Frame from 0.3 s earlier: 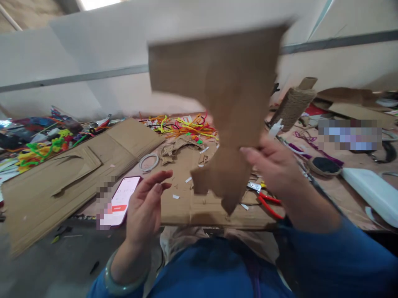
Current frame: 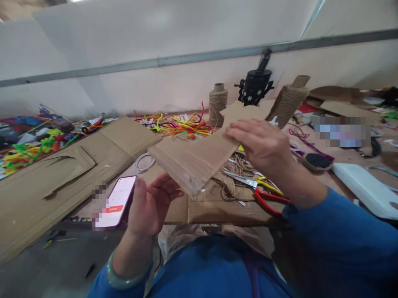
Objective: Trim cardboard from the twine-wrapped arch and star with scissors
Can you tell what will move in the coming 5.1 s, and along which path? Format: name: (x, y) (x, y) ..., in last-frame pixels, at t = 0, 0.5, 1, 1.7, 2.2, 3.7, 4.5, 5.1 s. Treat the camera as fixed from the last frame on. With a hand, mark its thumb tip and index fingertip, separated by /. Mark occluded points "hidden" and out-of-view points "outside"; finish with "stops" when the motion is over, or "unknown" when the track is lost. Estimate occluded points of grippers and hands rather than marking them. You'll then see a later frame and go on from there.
L-shaped cardboard scrap: (208, 149) (188, 157) (171, 162) (181, 163) (151, 161) (157, 164) (186, 155) (190, 155)
twine-wrapped arch and star with green and yellow flowers: (233, 151) (233, 151) (233, 151) (233, 151) (233, 151) (236, 137) (187, 178) (188, 175)
left hand: (140, 174)/(175, 176) (175, 181)/(177, 180) (173, 181)/(174, 172) (176, 178)/(174, 158) (145, 171)/(135, 164) (145, 176)/(142, 169) (173, 175)/(172, 171) (174, 176)/(176, 172)
right hand: (244, 138)/(226, 135) (226, 154)/(223, 138) (199, 180)/(197, 157) (193, 199)/(183, 171) (216, 179)/(217, 172) (237, 131)/(240, 127) (191, 178)/(191, 173) (193, 174)/(194, 172)

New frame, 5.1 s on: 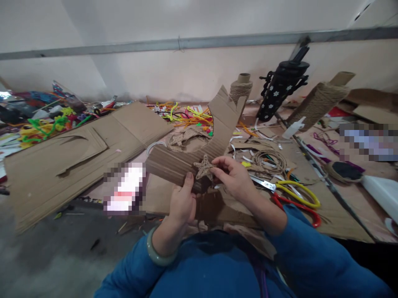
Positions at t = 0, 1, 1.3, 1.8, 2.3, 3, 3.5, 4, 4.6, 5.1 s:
L-shaped cardboard scrap: (208, 149) (206, 151) (218, 152) (224, 152) (206, 145) (218, 150) (239, 158) (250, 157) (232, 156) (206, 106)
twine-wrapped arch and star with green and yellow flowers: (204, 170) (195, 170) (201, 173) (204, 173) (192, 165) (202, 170) (216, 176) (231, 178) (219, 198) (222, 188)
left hand: (190, 169)/(192, 165) (196, 172)/(190, 164) (201, 174)/(198, 165) (204, 175)/(198, 163) (192, 166)/(188, 156) (201, 172)/(197, 164) (217, 180)/(212, 168) (189, 172)/(174, 154) (234, 147)/(229, 147) (205, 121)/(202, 125)
right hand: (211, 170)/(211, 167) (216, 167)/(218, 168) (210, 174)/(210, 166) (213, 169)/(208, 168) (228, 174)/(218, 175) (222, 200)/(216, 194) (218, 178)/(217, 167) (235, 177)/(231, 169) (221, 197)/(217, 190) (229, 179)/(227, 179)

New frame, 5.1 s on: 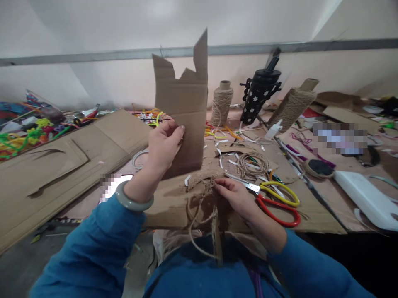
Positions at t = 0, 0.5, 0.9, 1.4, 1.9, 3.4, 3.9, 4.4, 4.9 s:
L-shaped cardboard scrap: (185, 116) (215, 152) (208, 139) (211, 166) (204, 163) (204, 168) (204, 176) (206, 178) (206, 181)
twine-wrapped arch and star with green and yellow flowers: (208, 195) (224, 211) (239, 228) (261, 230) (259, 271) (307, 150) (229, 165) (227, 158) (225, 159)
left hand: (186, 130)/(184, 134) (193, 151)/(202, 148) (200, 152)/(202, 151) (216, 155)/(213, 154) (207, 158)/(206, 155) (208, 159)/(203, 159) (217, 160)/(215, 158) (225, 156)/(220, 155) unknown

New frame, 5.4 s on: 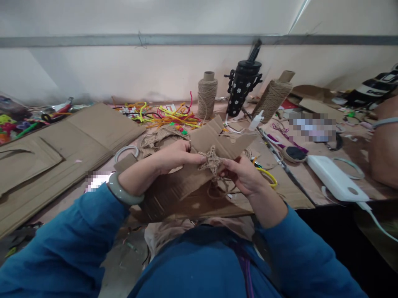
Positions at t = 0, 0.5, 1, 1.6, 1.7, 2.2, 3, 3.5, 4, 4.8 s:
L-shaped cardboard scrap: (190, 174) (195, 140) (190, 142) (186, 141) (185, 141) (181, 136) (184, 137) (185, 139) (186, 142) (177, 139)
twine-wrapped arch and star with green and yellow flowers: (211, 161) (226, 145) (219, 146) (213, 152) (214, 153) (213, 154) (211, 153) (211, 153) (215, 155) (201, 149)
scissors with red and yellow handles: (267, 177) (267, 177) (267, 177) (267, 177) (267, 177) (267, 177) (267, 177) (267, 177) (267, 177) (255, 178)
left hand: (209, 162)/(209, 161) (214, 157)/(209, 165) (222, 148)/(219, 148) (215, 149)/(213, 149) (216, 150)/(213, 149) (215, 151)/(209, 145) (210, 150)/(205, 141) (212, 151)/(209, 145) (218, 156)/(210, 142) (205, 148)/(204, 149)
right hand: (218, 160)/(216, 156) (230, 144)/(228, 150) (223, 149)/(220, 150) (245, 147)/(241, 146) (233, 154)/(233, 158) (219, 161)/(213, 161) (232, 146)/(226, 146) (217, 158)/(214, 145) (220, 157)/(216, 142) (250, 191)/(244, 186)

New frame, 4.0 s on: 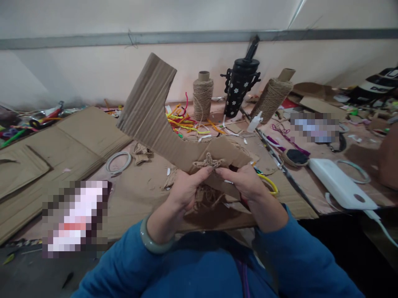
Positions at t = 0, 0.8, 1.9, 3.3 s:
L-shaped cardboard scrap: (177, 151) (168, 148) (160, 150) (165, 152)
twine-wrapped arch and star with green and yellow flowers: (209, 165) (194, 158) (184, 154) (199, 163)
scissors with red and yellow handles: (267, 184) (254, 187) (288, 205) (258, 190)
left hand: (213, 166)/(204, 150) (198, 157)/(197, 157) (186, 152)/(186, 152) (202, 162)/(202, 160)
right hand: (214, 168)/(211, 149) (248, 200)/(243, 194) (291, 210)/(276, 190) (235, 190)/(233, 183)

